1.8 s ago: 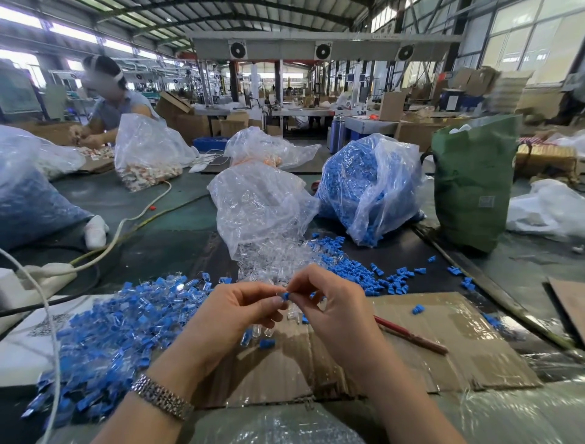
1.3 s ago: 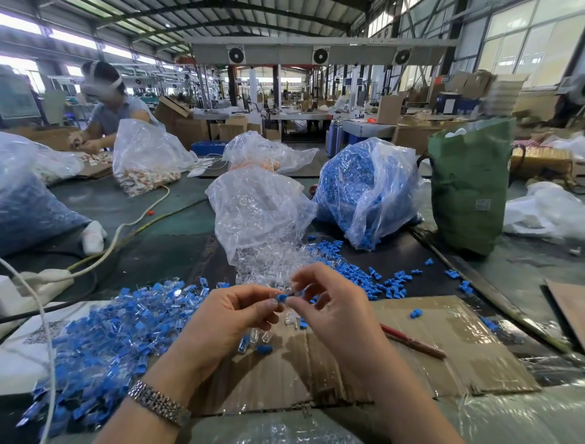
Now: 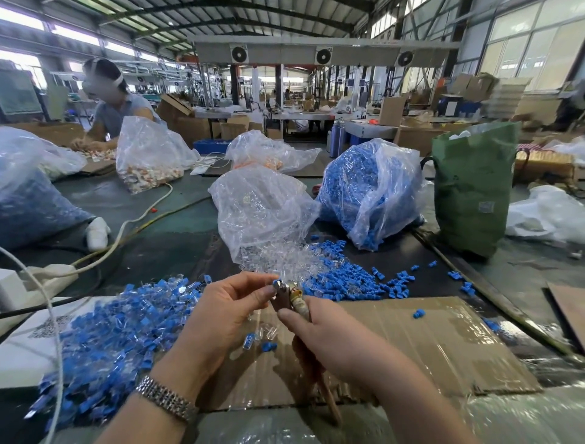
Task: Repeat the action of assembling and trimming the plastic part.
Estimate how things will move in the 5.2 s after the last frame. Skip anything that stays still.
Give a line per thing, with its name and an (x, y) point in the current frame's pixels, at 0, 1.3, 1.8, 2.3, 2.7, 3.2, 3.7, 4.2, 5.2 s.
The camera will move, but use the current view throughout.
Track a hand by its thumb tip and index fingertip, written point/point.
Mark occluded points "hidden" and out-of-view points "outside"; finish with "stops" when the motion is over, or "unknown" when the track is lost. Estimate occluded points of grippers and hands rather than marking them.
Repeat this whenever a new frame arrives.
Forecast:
red-handled cutting pliers: (306, 334) (400, 333) (400, 333) (400, 333) (400, 333) (400, 333) (361, 317) (309, 322) (369, 319)
small blue and clear plastic part: (269, 347) hidden (297, 299) (290, 305) (289, 300) (290, 299) (278, 283) (274, 278) hidden
left hand: (272, 290)/(281, 278) (275, 301)/(276, 289) (279, 315)/(285, 277) (291, 317)/(294, 267) (289, 309)/(293, 298) (284, 306)/(291, 298) (270, 293)/(277, 285) (268, 288)/(274, 276) (275, 315)/(250, 322)
right hand: (276, 310)/(291, 329) (261, 344)/(266, 333) (303, 298)/(299, 298) (293, 304)/(289, 305) (293, 299)/(291, 301) (292, 294)/(294, 288) (349, 328)/(359, 333) (292, 321)/(294, 331) (339, 319)/(368, 311)

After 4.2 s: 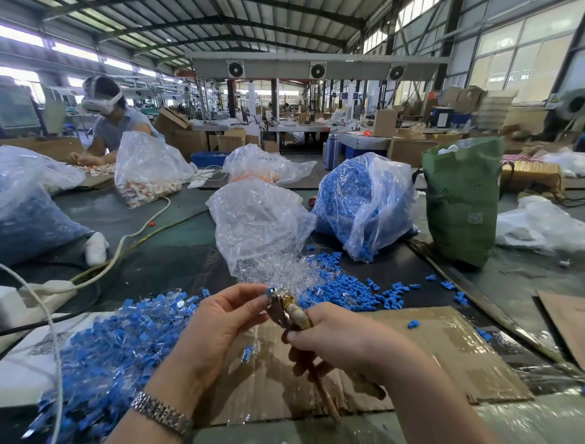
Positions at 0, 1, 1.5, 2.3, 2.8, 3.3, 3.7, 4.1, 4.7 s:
red-handled cutting pliers: (303, 334) (363, 330) (402, 350) (402, 350) (402, 350) (344, 322) (305, 346) (303, 350) (350, 330)
small blue and clear plastic part: hidden hidden hidden (282, 307) (280, 310) (273, 296) (273, 295) (273, 303) hidden
left hand: (266, 301)/(271, 289) (272, 328)/(248, 335) (277, 322)/(270, 326) (279, 312)/(286, 302) (276, 315)/(283, 301) (267, 307)/(274, 294) (270, 306)/(276, 292) (272, 311)/(278, 296) (202, 291)/(216, 295)
right hand: (288, 334)/(291, 344) (335, 330)/(364, 322) (305, 322)/(297, 315) (290, 304)/(289, 304) (307, 298)/(319, 289) (330, 334)/(343, 347) (291, 338)/(296, 349) (277, 328)/(292, 357) (334, 335)/(355, 332)

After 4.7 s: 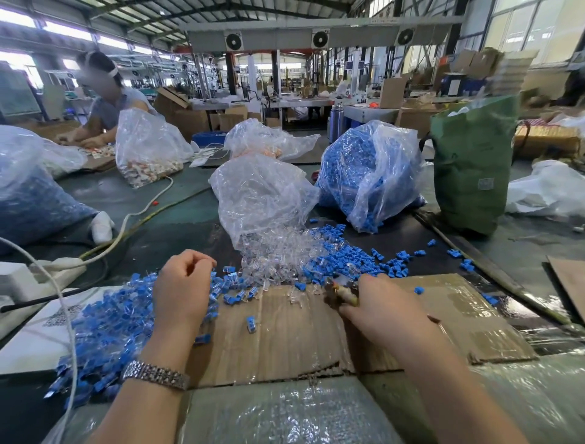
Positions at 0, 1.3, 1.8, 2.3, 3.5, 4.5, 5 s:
red-handled cutting pliers: (352, 297) (412, 309) stops
left hand: (204, 263)/(218, 267) (222, 290)/(227, 288) (242, 290)/(241, 294) (255, 272)/(269, 250) (294, 278)/(294, 271) (300, 286)/(287, 281) (292, 280)/(294, 273)
right hand: (337, 303)/(358, 299) (326, 295)/(350, 286) (330, 295)/(354, 286) (355, 274)/(350, 261) (293, 283)/(295, 281) (302, 271)/(293, 265) (299, 271)/(298, 270)

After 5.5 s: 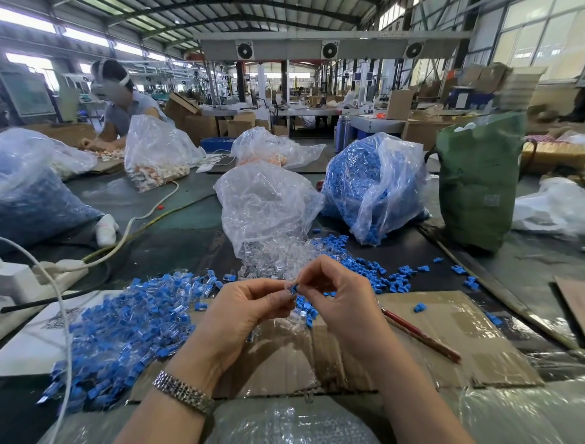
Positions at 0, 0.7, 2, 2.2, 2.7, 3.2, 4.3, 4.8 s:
red-handled cutting pliers: (409, 329) (366, 311) (333, 295) (367, 304) (428, 338) (428, 338) (349, 297) (306, 335)
small blue and clear plastic part: hidden hidden hidden hidden hidden (286, 290) (280, 278) (281, 280)
left hand: (291, 294)/(295, 282) (280, 290)/(285, 280) (245, 277)/(246, 273) (232, 288)/(237, 277) (283, 314)/(286, 314) (288, 300)/(293, 291) (275, 289)/(280, 277) (280, 289)/(284, 275)
right hand: (298, 290)/(300, 286) (364, 318)/(377, 325) (312, 295)/(338, 314) (358, 307)/(378, 306) (341, 310)/(325, 310) (309, 285)/(306, 282) (347, 311)/(356, 325) (303, 325)/(303, 338)

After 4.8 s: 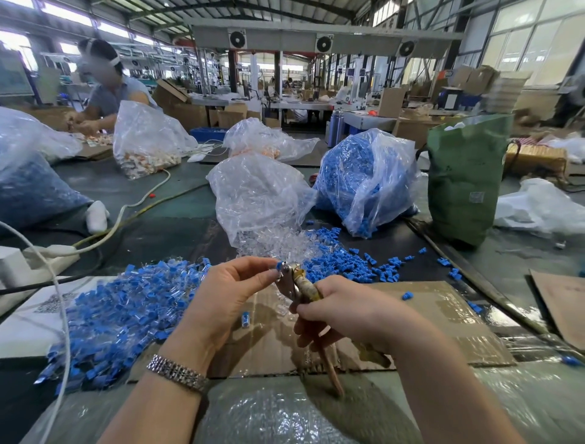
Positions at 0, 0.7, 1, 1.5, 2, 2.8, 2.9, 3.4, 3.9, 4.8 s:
red-handled cutting pliers: (309, 311) (339, 279) (367, 300) (409, 319) (409, 319) (409, 319) (409, 319) (350, 285) (306, 312) (365, 297)
small blue and clear plastic part: (279, 266) (241, 267) hidden hidden hidden hidden hidden hidden hidden hidden
small blue and clear plastic part: hidden hidden hidden hidden (281, 277) (292, 284) (289, 279) (279, 264) (280, 268) hidden
left hand: (278, 275)/(281, 262) (241, 271)/(243, 262) (283, 298)/(286, 297) (290, 306)/(282, 306) (276, 286)/(280, 275) (285, 293)/(288, 283) (282, 288)/(283, 277) (274, 276)/(278, 263) (280, 275)/(281, 261) (270, 281)/(274, 275)
right hand: (300, 309)/(299, 321) (321, 281)/(342, 301) (351, 300)/(374, 294) (299, 299)/(299, 296) (309, 281)/(308, 278) (312, 274)/(313, 262) (331, 275)/(344, 262) (337, 298)/(339, 307) (294, 306)/(297, 318) (349, 297)/(374, 294)

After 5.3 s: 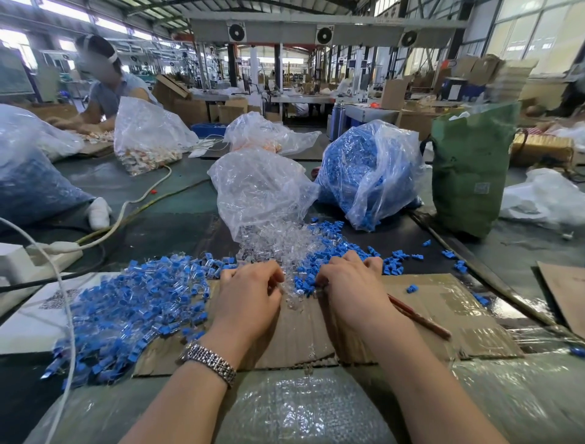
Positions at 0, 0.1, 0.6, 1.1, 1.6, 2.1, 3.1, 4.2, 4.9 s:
red-handled cutting pliers: (409, 312) (409, 312) (409, 312) (409, 312) (409, 312) (360, 276) (315, 303) (404, 307) (404, 307)
small blue and clear plastic part: hidden hidden (300, 272) (293, 278) (295, 272) (292, 268) (286, 264) hidden hidden
small blue and clear plastic part: hidden hidden hidden hidden hidden hidden hidden (303, 298) (298, 270)
left hand: (285, 280)/(286, 277) (281, 279)/(282, 273) (289, 290)/(294, 270) (297, 289)/(290, 274) (295, 282)/(302, 271) (293, 277)/(295, 268) (288, 273)/(291, 263) (308, 304)/(297, 298) (284, 285)/(287, 271)
right hand: (335, 279)/(315, 276) (330, 279)/(314, 279) (310, 270)/(315, 263) (297, 280)/(298, 275) (303, 274)/(306, 270) (327, 285)/(350, 265) (295, 297)/(305, 315) (307, 288)/(305, 283) (308, 261)/(307, 262)

